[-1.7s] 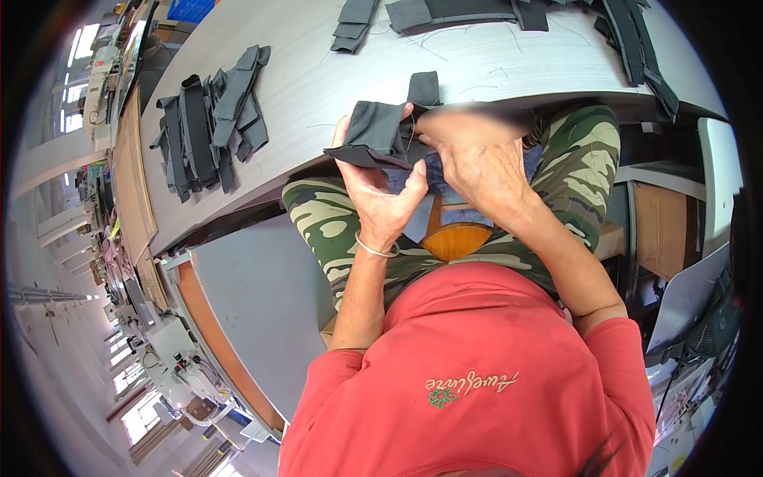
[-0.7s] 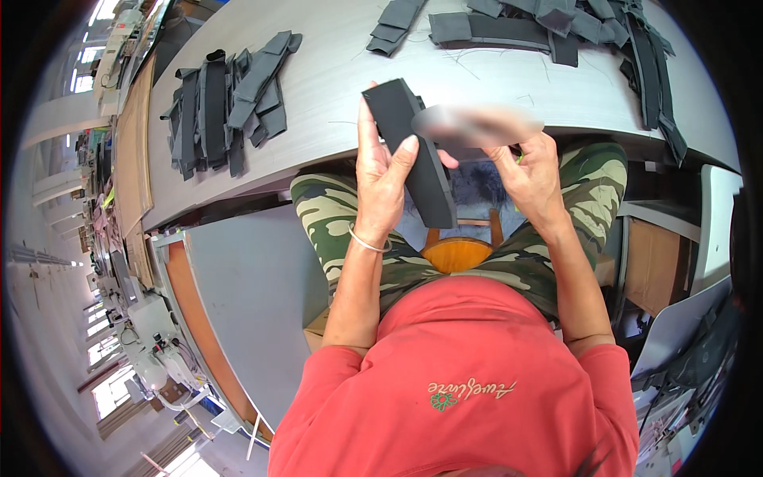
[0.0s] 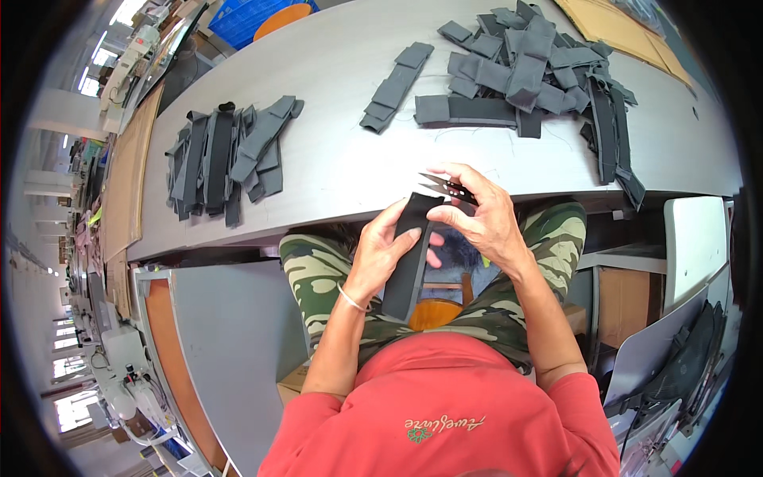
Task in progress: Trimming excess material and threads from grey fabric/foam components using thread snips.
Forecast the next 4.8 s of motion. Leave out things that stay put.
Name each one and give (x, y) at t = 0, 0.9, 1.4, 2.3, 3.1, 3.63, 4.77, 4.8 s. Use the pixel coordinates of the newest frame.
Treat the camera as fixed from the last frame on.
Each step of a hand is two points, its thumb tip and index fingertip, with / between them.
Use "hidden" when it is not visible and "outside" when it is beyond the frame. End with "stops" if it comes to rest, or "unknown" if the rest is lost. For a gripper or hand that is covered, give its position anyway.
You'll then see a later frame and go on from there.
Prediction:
grey fabric strap with dark foam pad: (409, 253) (413, 226) (417, 223) (410, 217) (408, 217) (408, 221) (420, 222) (420, 222)
black thread snips with neon green cord: (451, 188) (431, 257) (435, 220) (437, 233) (450, 208) (451, 200) (464, 219) (462, 211)
left hand: (422, 232)/(425, 197) (409, 210)/(399, 190) (424, 226)/(413, 186) (408, 211)/(404, 185) (404, 212)/(401, 184) (405, 216)/(404, 198) (410, 212)/(415, 210) (409, 212)/(414, 210)
right hand: (437, 199)/(435, 179) (428, 255)/(418, 237) (440, 226)/(434, 211) (437, 240)/(435, 223) (448, 215)/(448, 202) (441, 210)/(442, 188) (455, 225)/(448, 204) (456, 221)/(452, 198)

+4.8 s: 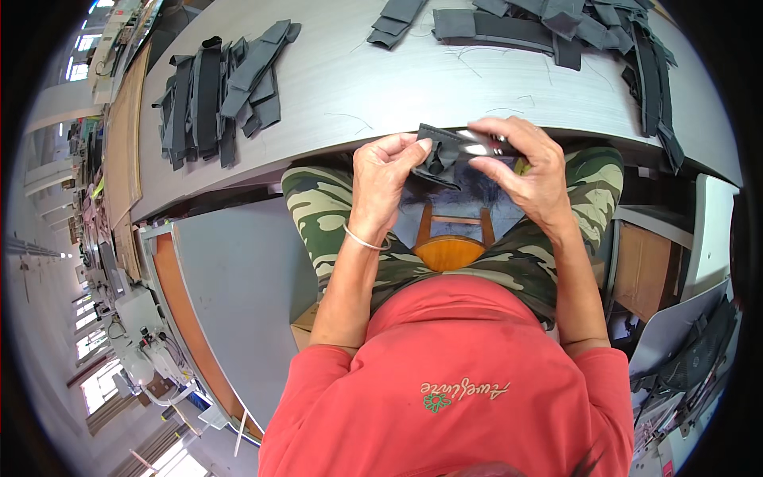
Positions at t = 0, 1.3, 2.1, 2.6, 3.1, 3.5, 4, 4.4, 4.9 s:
grey fabric strap with dark foam pad: (439, 156) (415, 137) (416, 138) (434, 138) (424, 117) (424, 125) (431, 129) (445, 130) (460, 106)
black thread snips with neon green cord: (489, 145) (488, 164) (495, 160) (484, 144) (465, 182) (469, 170) (487, 132) (455, 142) (489, 122)
left hand: (426, 145)/(432, 143) (427, 171)/(418, 153) (421, 169)/(415, 152) (428, 176)/(431, 156) (424, 152)/(411, 133) (425, 147)/(412, 128) (427, 151)/(420, 135) (441, 159)/(430, 144) (457, 158)/(430, 116)
right hand: (481, 157)/(477, 130) (486, 167)/(483, 154) (493, 164)/(492, 147) (469, 156)/(467, 136) (460, 188)/(449, 173) (460, 178)/(454, 151) (481, 140)/(480, 125) (454, 146)/(453, 128) (461, 133)/(473, 89)

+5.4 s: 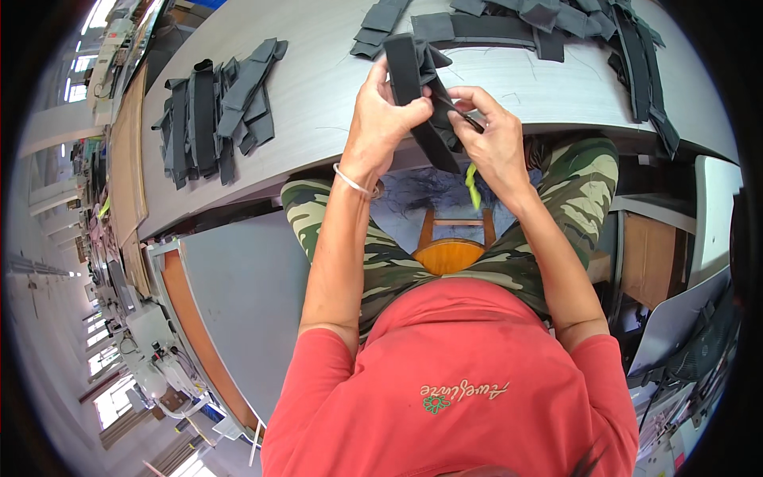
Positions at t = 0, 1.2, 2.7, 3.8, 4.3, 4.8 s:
grey fabric strap with dark foam pad: (420, 98) hidden (414, 105) (404, 103) (419, 104) (420, 110)
black thread snips with neon green cord: (469, 119) (473, 124) (442, 124) (436, 137) (462, 145) (472, 148)
right hand: (454, 121)/(449, 92) (481, 128)/(474, 119) (451, 129)/(452, 119) (441, 146)/(433, 138) (449, 149)/(443, 138) (453, 156)/(456, 158)

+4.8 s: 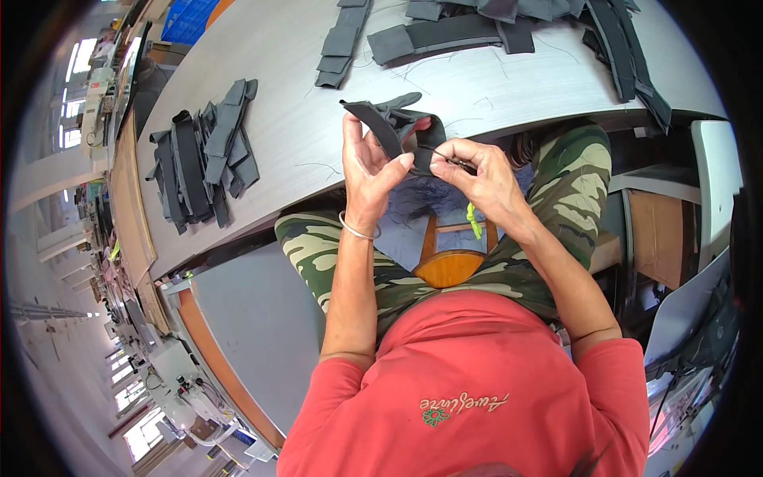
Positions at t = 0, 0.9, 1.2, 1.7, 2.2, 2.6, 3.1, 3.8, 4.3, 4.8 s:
grey fabric strap with dark foam pad: (396, 129) (385, 143) (152, 145) (176, 177) stops
grey fabric strap with dark foam pad: (343, 38) (343, 38) (343, 38) (343, 38) (328, 91) (368, 156) (355, 178) (379, 182) (381, 128) (357, 169)
black thread snips with neon green cord: (453, 161) (519, 135) (542, 127) (517, 135) (497, 145) (441, 173) (431, 189) (456, 145) (478, 136) (459, 157)
left hand: (413, 155)/(374, 104) (392, 167)/(362, 99) (164, 145)/(126, 135) (283, 65)/(266, 54) (316, 100)/(344, 98) (344, 159)/(385, 156) (350, 172)/(383, 161) (369, 178)/(400, 164) (387, 182)/(402, 131) (405, 200)/(392, 146)
right hand: (434, 173)/(439, 173) (499, 138)/(494, 132) (525, 127)/(520, 124) (498, 132)/(496, 129) (484, 153)/(483, 125) (445, 181)/(433, 156) (432, 194)/(423, 178) (438, 158)/(435, 126) (441, 153)/(438, 140) (447, 169)/(441, 135)

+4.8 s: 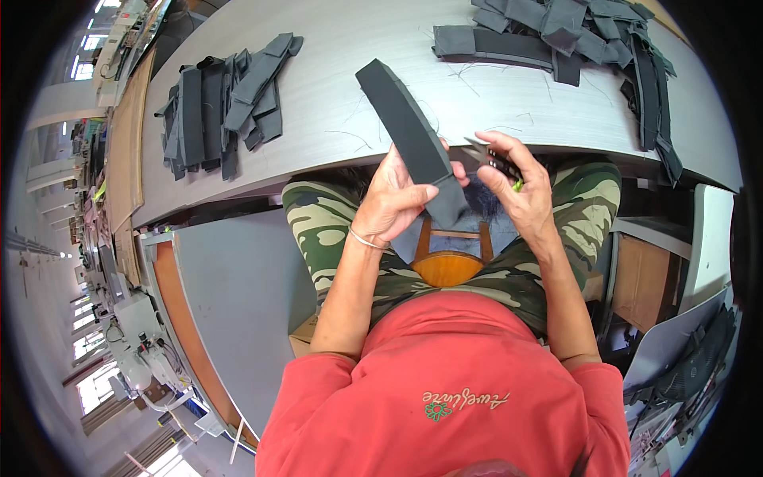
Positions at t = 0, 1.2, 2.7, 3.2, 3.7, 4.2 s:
grey fabric strap with dark foam pad: (414, 141) (437, 151) (443, 160) (448, 162) (453, 164) (447, 153)
black thread snips with neon green cord: (494, 160) (482, 160) (495, 130) (488, 124) (466, 121) (474, 183)
left hand: (436, 188)/(431, 135) (446, 212)/(448, 153) (444, 209)/(446, 164) (445, 215)/(451, 171) (458, 210)/(455, 175) (443, 187)/(444, 162)
right hand: (480, 169)/(481, 136) (481, 162)/(472, 147) (492, 132)/(488, 116) (489, 128)/(487, 115) (471, 125)/(468, 115) (474, 191)/(464, 167)

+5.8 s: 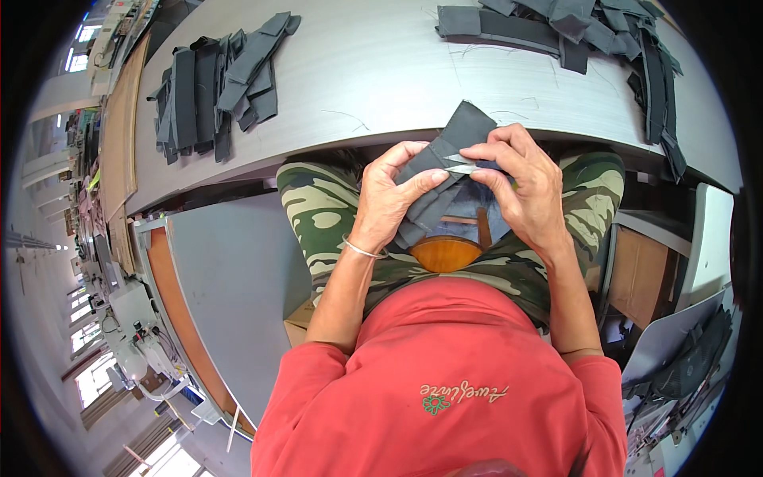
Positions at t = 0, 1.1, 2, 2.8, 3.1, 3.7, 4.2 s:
grey fabric strap with dark foam pad: (441, 167) (437, 171) (438, 126) (430, 122) (429, 126) (432, 120) (437, 124)
black thread snips with neon green cord: (472, 166) (510, 139) (497, 165) (465, 172) (487, 162) (490, 163) (503, 141)
left hand: (443, 173)/(436, 154) (448, 187)/(425, 126) (439, 142)/(441, 135) (438, 147)/(431, 127) (438, 148)/(429, 129) (436, 153)/(440, 131) (462, 168)/(457, 139)
right hand: (478, 171)/(472, 154) (497, 146)/(501, 119) (471, 182)/(467, 153) (463, 181)/(463, 161) (481, 171)/(477, 148) (477, 173)/(476, 153) (472, 149)/(474, 128)

